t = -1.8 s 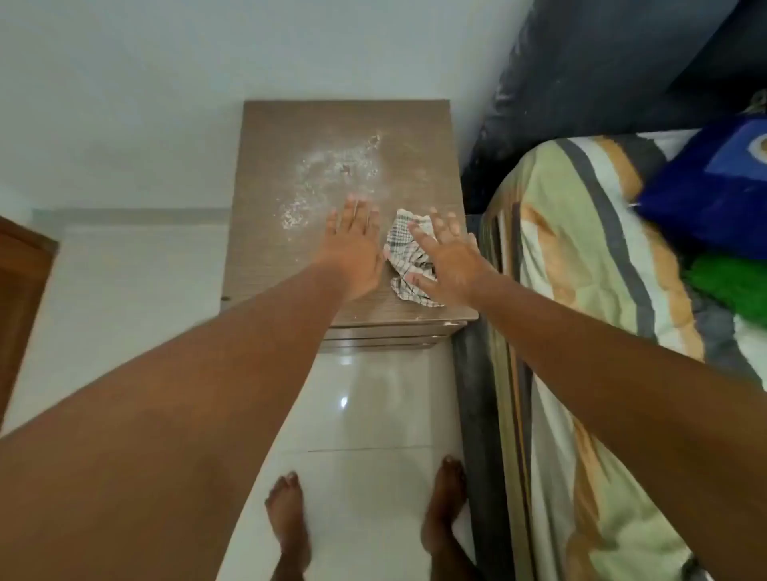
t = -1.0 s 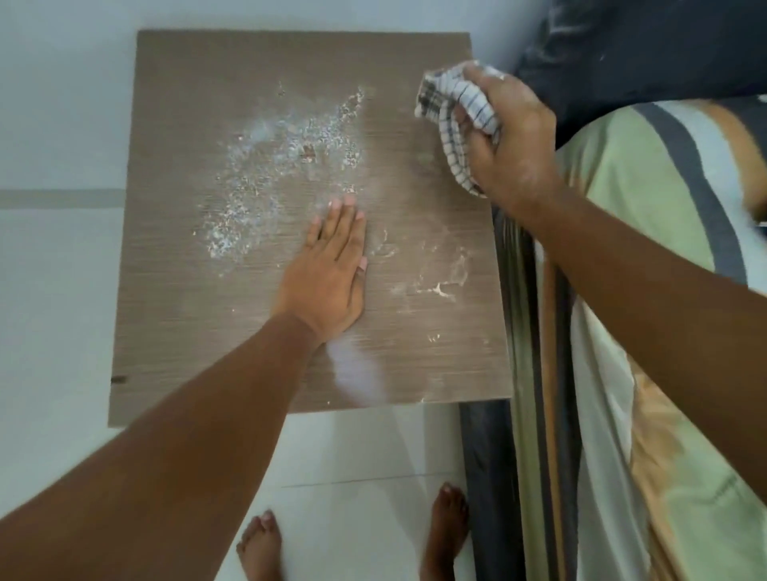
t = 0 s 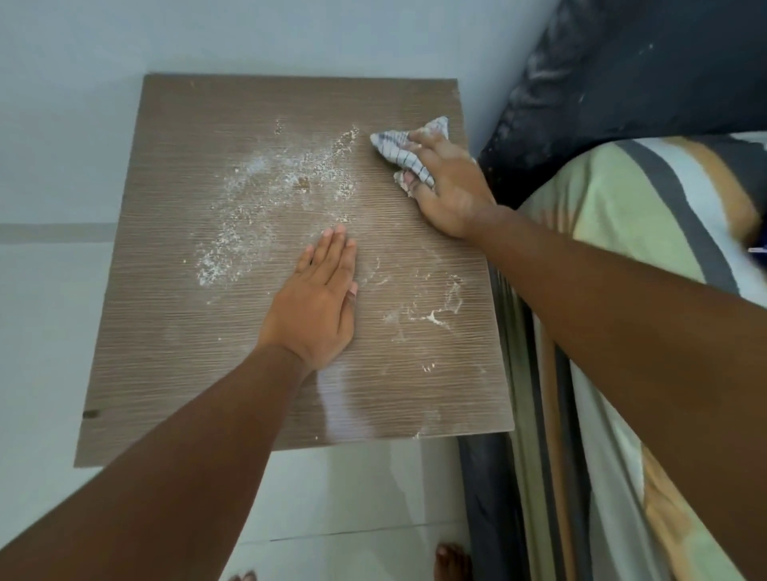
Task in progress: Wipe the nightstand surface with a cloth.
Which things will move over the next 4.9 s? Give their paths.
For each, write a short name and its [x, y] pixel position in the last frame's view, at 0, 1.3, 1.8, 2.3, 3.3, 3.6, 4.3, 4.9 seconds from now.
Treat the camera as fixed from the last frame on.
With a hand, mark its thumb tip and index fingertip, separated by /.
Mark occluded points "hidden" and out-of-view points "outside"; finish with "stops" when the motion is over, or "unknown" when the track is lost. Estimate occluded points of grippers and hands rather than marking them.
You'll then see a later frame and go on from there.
white checkered cloth: [413, 153] [428, 449] [417, 293] [448, 88] [358, 226] [372, 296] [372, 437] [331, 279]
left hand: [350, 283]/[347, 240] [342, 287]/[337, 240] [312, 278]/[306, 237] [311, 278]/[306, 236] [310, 274]/[299, 231] [303, 272]/[292, 228] [300, 279]/[286, 232] [215, 227]/[204, 184]
right hand: [406, 177]/[406, 147] [443, 474]/[410, 438] [428, 316]/[425, 259] [431, 93]/[464, 81] [337, 256]/[321, 220] [352, 327]/[344, 291] [393, 472]/[340, 440] [358, 303]/[330, 252]

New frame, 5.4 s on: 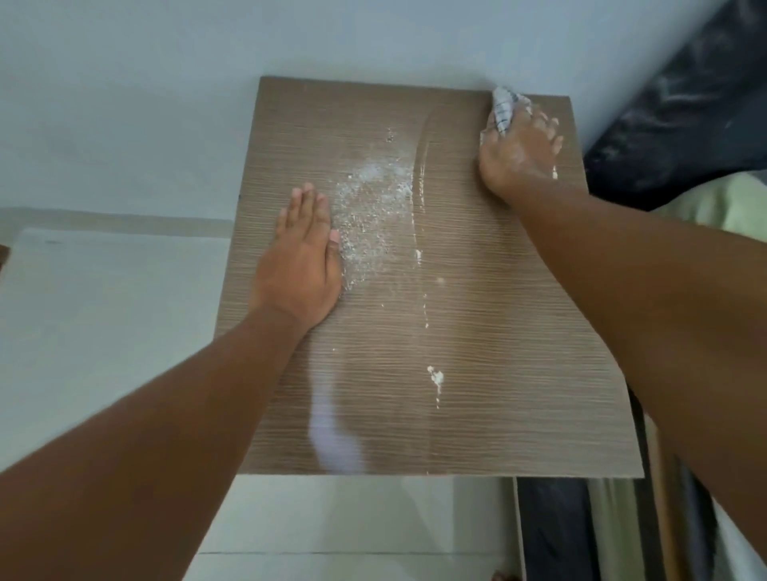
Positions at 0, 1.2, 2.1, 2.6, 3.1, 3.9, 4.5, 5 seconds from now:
white checkered cloth: [513, 120] [406, 344] [400, 537] [400, 186] [390, 112] [338, 286] [330, 444] [309, 557]
left hand: [325, 230]/[314, 192] [324, 235]/[313, 197] [330, 243]/[319, 205] [274, 214]/[268, 182] [275, 209]/[267, 175] [269, 208]/[263, 177] [257, 230]/[251, 199] [242, 218]/[243, 196]
right hand: [496, 126]/[529, 106] [405, 374]/[376, 337] [422, 533]/[367, 521] [421, 221]/[408, 157] [376, 125]/[389, 92] [333, 320]/[304, 284] [352, 479]/[297, 442] [322, 544]/[278, 547]

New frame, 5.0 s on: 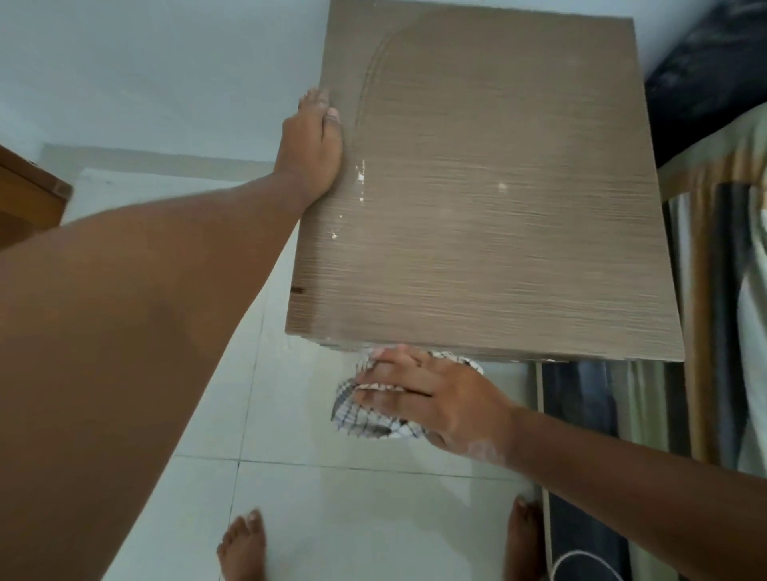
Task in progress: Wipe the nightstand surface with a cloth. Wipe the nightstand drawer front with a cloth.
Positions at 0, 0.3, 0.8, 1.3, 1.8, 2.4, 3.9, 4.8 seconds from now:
white checkered cloth: [389, 398] [406, 118] [444, 11] [354, 32] [337, 120] [336, 229] [384, 385] [300, 371]
wood-grain top drawer: [410, 350] [410, 350] [410, 350] [410, 350] [410, 350] [410, 350] [457, 366] [440, 406]
left hand: [326, 119]/[322, 104] [326, 123]/[325, 122] [328, 115]/[320, 94] [327, 117]/[320, 96] [300, 142]/[313, 166] [288, 240]/[287, 262] [293, 338]/[303, 322] [298, 373]/[309, 379]
right hand: [400, 390]/[364, 388] [436, 152]/[410, 90] [424, 15]/[453, 7] [341, 41]/[340, 22] [330, 129]/[316, 109] [337, 254]/[307, 221] [403, 399]/[411, 370] [311, 377]/[300, 360]

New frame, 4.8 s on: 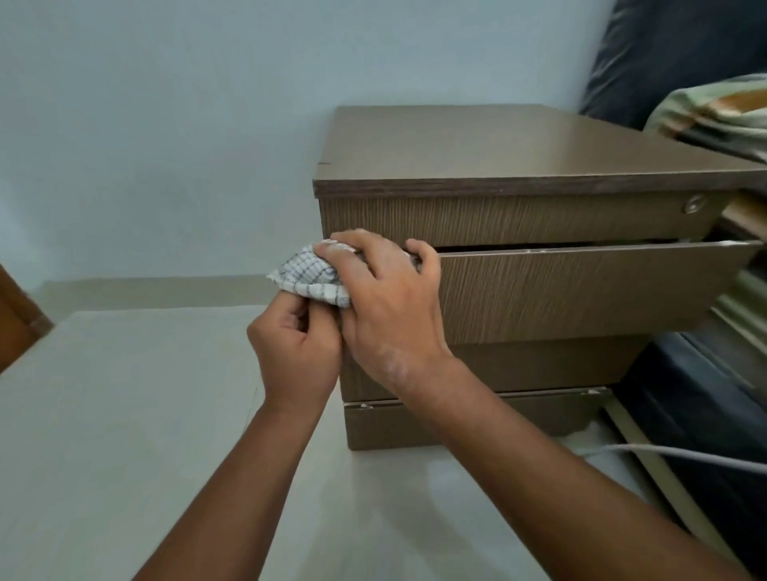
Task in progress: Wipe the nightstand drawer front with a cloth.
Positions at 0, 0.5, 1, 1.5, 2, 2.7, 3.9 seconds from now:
white checkered cloth: [321, 273] [398, 277] [571, 269] [699, 252] [698, 250] [380, 280] [710, 282]
wood-grain top drawer: [527, 295] [536, 297] [521, 298] [512, 300] [498, 287] [513, 284] [513, 284]
left hand: [316, 293]/[333, 297] [325, 281]/[312, 254] [332, 270]/[316, 252] [341, 276]/[324, 254] [342, 280]/[318, 249] [334, 288]/[327, 239] [323, 310]/[325, 307]
right hand: [336, 287]/[323, 248] [395, 263]/[409, 247] [591, 246]/[585, 236] [721, 243]/[724, 228] [726, 255]/outside [351, 304]/[356, 258] [708, 289]/[739, 269]

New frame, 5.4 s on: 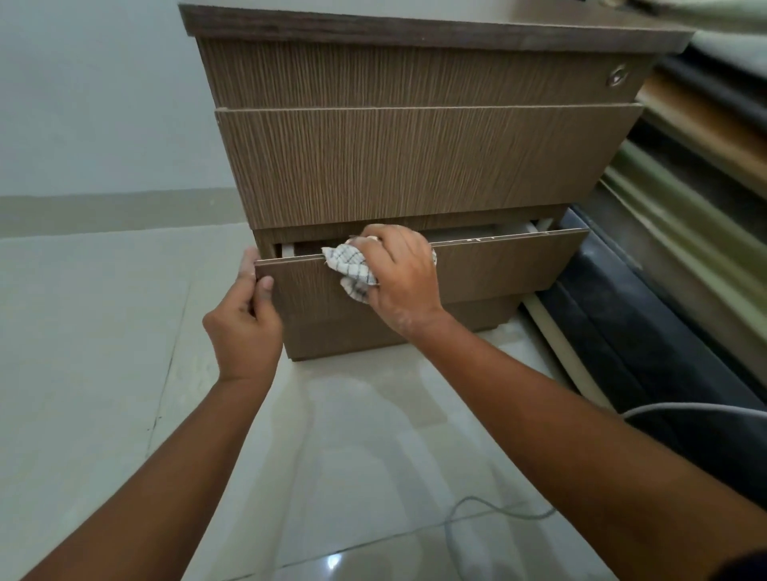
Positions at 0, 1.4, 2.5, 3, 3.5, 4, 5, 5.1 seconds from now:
white checkered cloth: [360, 267] [559, 178] [363, 275] [479, 260] [587, 230] [518, 247] [289, 332] [283, 340]
wood-grain middle drawer: [441, 276] [408, 263] stops
wood-grain bottom drawer: [389, 335] [389, 335] [389, 335] [389, 335] [389, 335] [389, 335] [407, 342] [408, 340]
left hand: [267, 284]/[259, 257] [270, 268]/[243, 230] [276, 294]/[263, 236] [280, 296]/[256, 239] [282, 298]/[240, 250] [291, 332]/[278, 314] [261, 361]/[274, 367] [260, 363]/[274, 368]
right hand: [344, 271]/[364, 244] [568, 182]/[593, 148] [362, 282]/[338, 254] [451, 274]/[474, 233] [586, 238]/[630, 204] [521, 268]/[549, 217] [283, 351]/[275, 305] [279, 355]/[275, 315]

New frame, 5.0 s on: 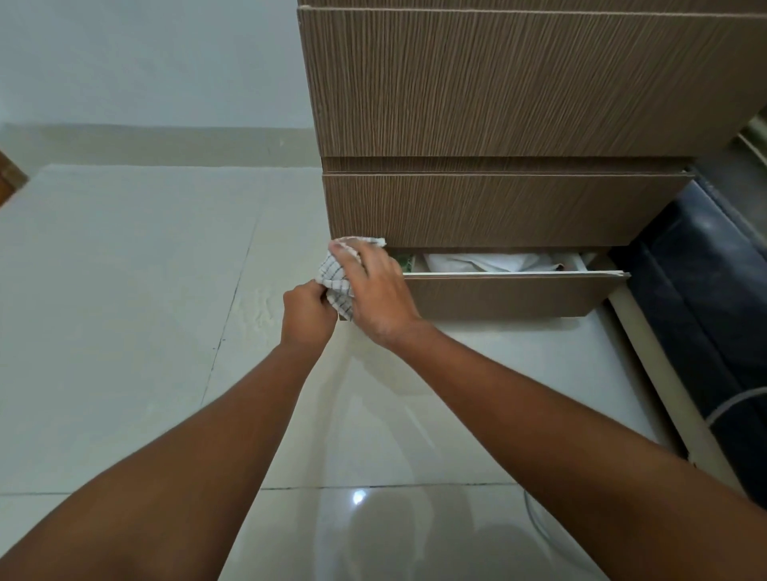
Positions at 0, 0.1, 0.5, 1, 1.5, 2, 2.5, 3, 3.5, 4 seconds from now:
white checkered cloth: [348, 273] [341, 281] [369, 290] [485, 286] [580, 283] [619, 286] [615, 249] [385, 275] [372, 290] [456, 290]
wood-grain bottom drawer: [470, 297] [470, 296] [471, 295] [464, 295] [467, 298] [467, 297] [457, 282] [465, 277] stops
left hand: [318, 298]/[331, 306] [317, 301]/[330, 308] [334, 288]/[338, 265] [333, 290]/[334, 264] [335, 287]/[334, 265] [344, 287]/[320, 259] [343, 272]/[326, 247] [337, 270]/[331, 243] [326, 279]/[326, 243] [351, 291]/[322, 244]
right hand: [341, 291]/[337, 245] [336, 296]/[336, 255] [363, 298]/[371, 271] [484, 303]/[489, 270] [577, 289]/[583, 270] [637, 279]/[641, 267] [636, 229]/[625, 222] [377, 281]/[372, 260] [368, 313]/[340, 286] [457, 319]/[434, 278]

